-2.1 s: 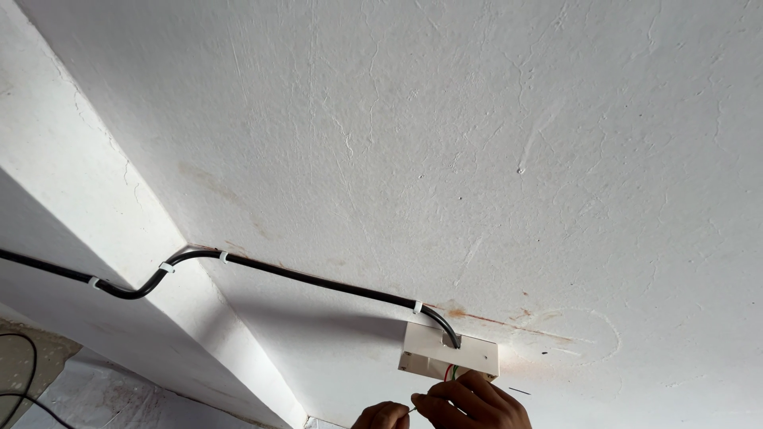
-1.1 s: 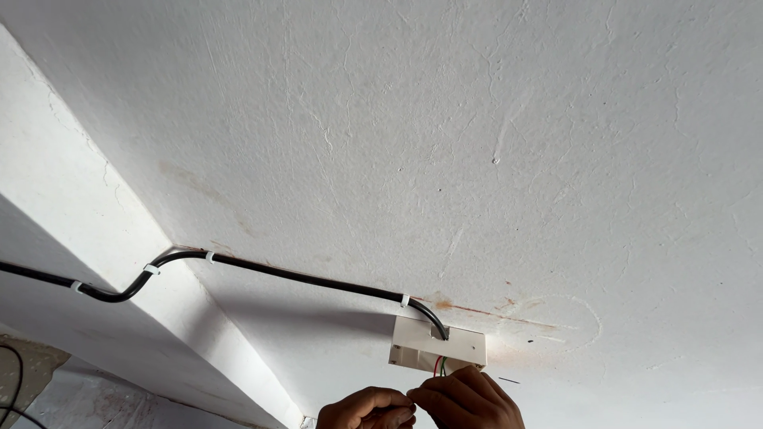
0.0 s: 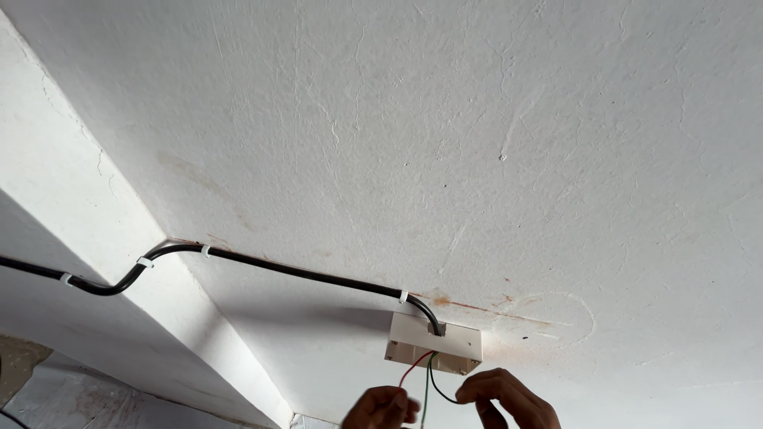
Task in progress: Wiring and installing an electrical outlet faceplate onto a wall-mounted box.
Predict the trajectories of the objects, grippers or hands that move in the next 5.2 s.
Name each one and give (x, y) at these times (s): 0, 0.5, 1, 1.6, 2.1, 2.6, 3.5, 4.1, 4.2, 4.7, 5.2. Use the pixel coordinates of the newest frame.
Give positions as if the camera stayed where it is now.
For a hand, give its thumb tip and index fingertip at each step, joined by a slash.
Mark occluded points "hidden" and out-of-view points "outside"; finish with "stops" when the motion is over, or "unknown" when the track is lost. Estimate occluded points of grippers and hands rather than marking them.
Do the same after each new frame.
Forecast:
red wire: (411, 367) (382, 393) (387, 395) (389, 396) (434, 351) (436, 360) (431, 368) (449, 363) (451, 361) (449, 366) (411, 369)
thin black wire: (435, 385) hidden hidden hidden hidden hidden hidden hidden hidden hidden (431, 366)
left hand: (405, 395)/(404, 397) (391, 399)/(376, 396) (390, 421)/(370, 399) (372, 401)/(374, 413) (385, 398)/(380, 391) (381, 402)/(380, 398) (399, 423)/(401, 415) (413, 402)/(413, 399) (416, 400)/(417, 399) (412, 406)/(418, 414) (423, 414)/(437, 398)
right hand: (475, 396)/(465, 396) (383, 398)/(382, 377) (390, 390)/(392, 385) (389, 392)/(402, 396) (396, 394)/(394, 387) (399, 401)/(398, 391) (418, 418)/(411, 404) (430, 407)/(426, 391) (430, 407)/(428, 390) (430, 414)/(428, 399) (437, 411)/(434, 397)

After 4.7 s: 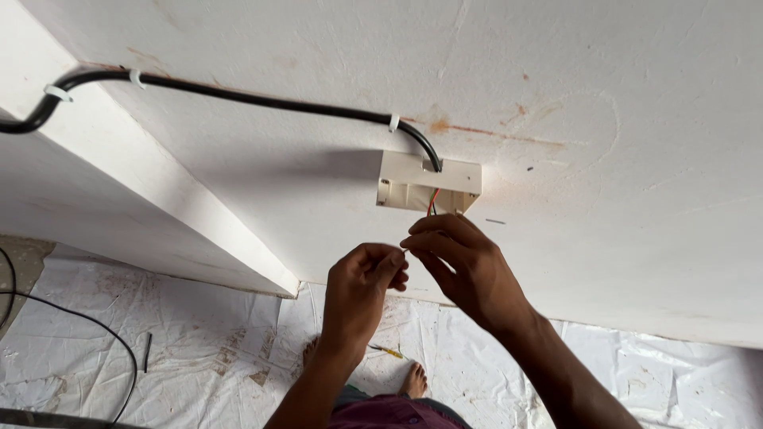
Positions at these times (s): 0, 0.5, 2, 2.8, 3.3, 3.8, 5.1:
red wire: (432, 204) (390, 215) stops
thin black wire: hidden (410, 208) hidden hidden hidden hidden (417, 241)
left hand: (395, 252)/(403, 257) (407, 257)/(422, 239) (382, 284)/(373, 289) (388, 280)/(385, 279) (407, 299)/(384, 292) (365, 286)/(354, 285) (419, 304)/(416, 289)
right hand: (412, 258)/(408, 244) (421, 252)/(417, 239) (366, 247)/(364, 238) (403, 275)/(393, 259) (414, 290)/(406, 276) (377, 292)/(370, 285) (430, 288)/(421, 280)

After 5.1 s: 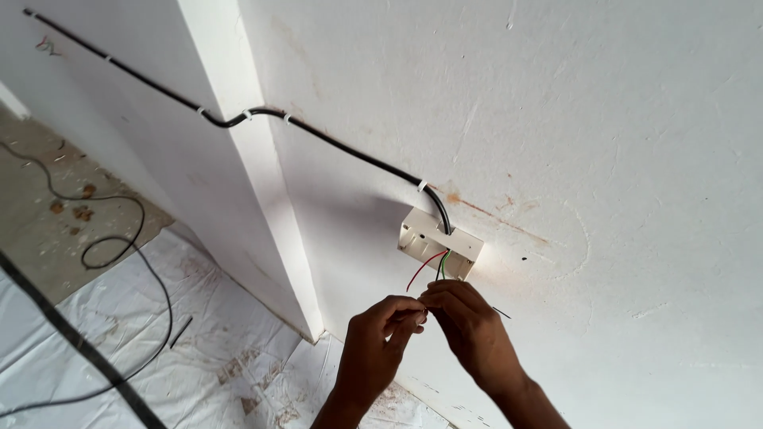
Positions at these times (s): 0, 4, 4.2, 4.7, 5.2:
white outlet faceplate: hidden (226, 383) (241, 370) (220, 326) (187, 256)
yellow screwdriver: hidden (337, 376) (335, 374) (349, 362) (364, 350)
left hand: (419, 315)/(421, 307) (233, 411)/(207, 372) (242, 409)/(219, 369) unknown
right hand: (431, 310)/(428, 300) (337, 381)/(336, 372) (327, 396)/(324, 392) unknown

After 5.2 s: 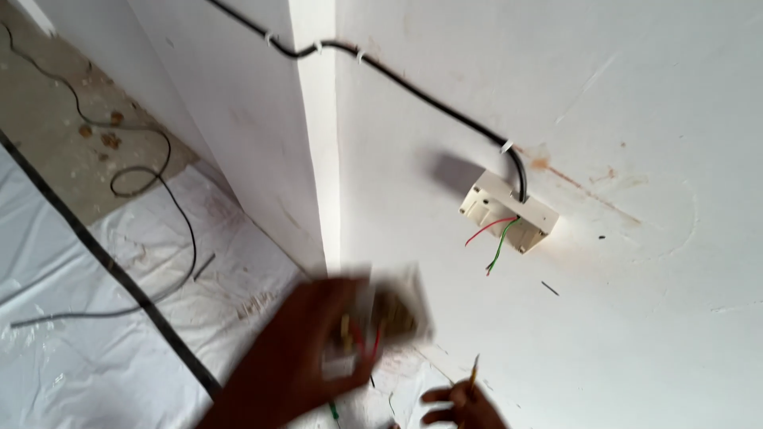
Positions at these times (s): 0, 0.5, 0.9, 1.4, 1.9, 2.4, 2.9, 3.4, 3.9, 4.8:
white outlet faceplate: (379, 319) (493, 172) (471, 171) (448, 177) (420, 240) (510, 306) (508, 335) (454, 421) (486, 421) (474, 299)
yellow screwdriver: (472, 379) (500, 413) outside outside outside outside outside outside (538, 415) (518, 427)
left hand: (393, 345)/(383, 241) (476, 230)/(504, 98) (450, 213)/(484, 110) (434, 221)/(454, 122) (412, 269)/(417, 195) (484, 341)/(523, 255) (483, 365)/(521, 288) outside/(456, 371) (483, 404)/(472, 392) (477, 285)/(465, 292)
right hand: (464, 384)/(462, 392) (486, 408)/(481, 419) (469, 424)/outside outside outside outside outside outside (525, 416)/(516, 399) outside

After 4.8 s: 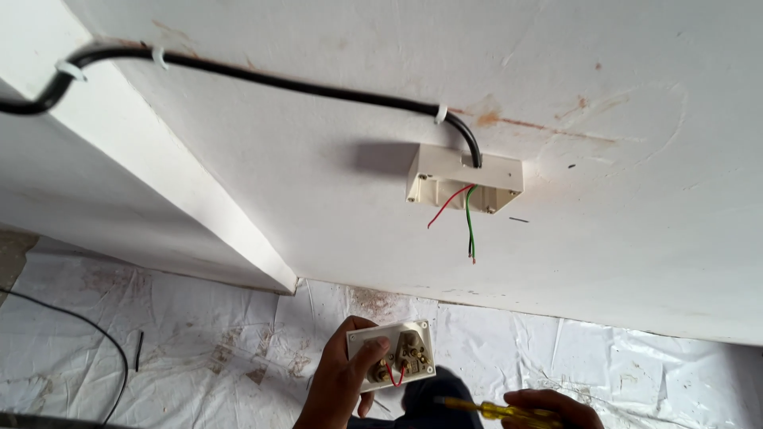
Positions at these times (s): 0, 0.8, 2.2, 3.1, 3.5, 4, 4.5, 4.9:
white outlet faceplate: (391, 355) (389, 356) (401, 361) (410, 371) (413, 373) (416, 374) (411, 372) (406, 369)
yellow screwdriver: (498, 412) (497, 388) (499, 390) (534, 400) (500, 406) (490, 411) (482, 410) (478, 390)
left hand: (385, 342)/(380, 345) (383, 340)/(378, 332) (398, 342)/(390, 345) (402, 346)/(397, 350) (409, 349)/(403, 351) (412, 350)/(404, 353) (408, 350)/(400, 355) (403, 344)/(394, 351)
right hand: (522, 418)/(523, 399) (523, 401)/(528, 374) (507, 401)/(530, 360) (535, 403)/(579, 366) (504, 405)/(534, 370) (491, 405)/(497, 387) (510, 417)/(511, 384) (509, 408)/(518, 363)

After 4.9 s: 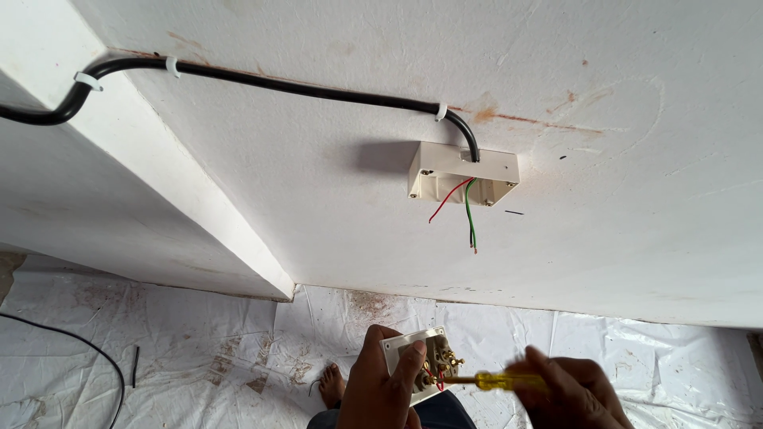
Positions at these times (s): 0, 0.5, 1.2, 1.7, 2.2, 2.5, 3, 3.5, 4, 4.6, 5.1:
white outlet faceplate: (420, 365) (419, 368) (416, 364) (412, 359) (399, 358) (391, 327) (414, 282) (426, 278) (426, 267) stops
yellow screwdriver: (491, 381) (494, 359) (493, 361) (513, 352) (488, 310) (520, 298) (518, 319) (517, 325) (514, 309) (503, 312) (497, 309)
thin black wire: (471, 241) (471, 241) (471, 241) (471, 241) (477, 226) (480, 218) (488, 217) (479, 222) (475, 215) (467, 217) (465, 214)
left hand: (416, 340)/(406, 347) (415, 340)/(404, 347) (411, 337)/(401, 344) (407, 331)/(396, 339) (395, 338)/(381, 341) (388, 312)/(375, 316) (408, 270)/(400, 272) (422, 270)/(408, 267) (425, 270)/(407, 255) (435, 281)/(409, 253) (439, 282)/(410, 255)
right hand: (523, 397)/(530, 352) (542, 358)/(540, 316) (534, 353)/(538, 317) (560, 345)/(565, 312) (480, 246)/(459, 248) (477, 247)/(473, 246) (467, 266)/(461, 270) (463, 271)/(456, 275) (460, 264)/(463, 276) (454, 261)/(457, 278) (452, 266)/(460, 276)

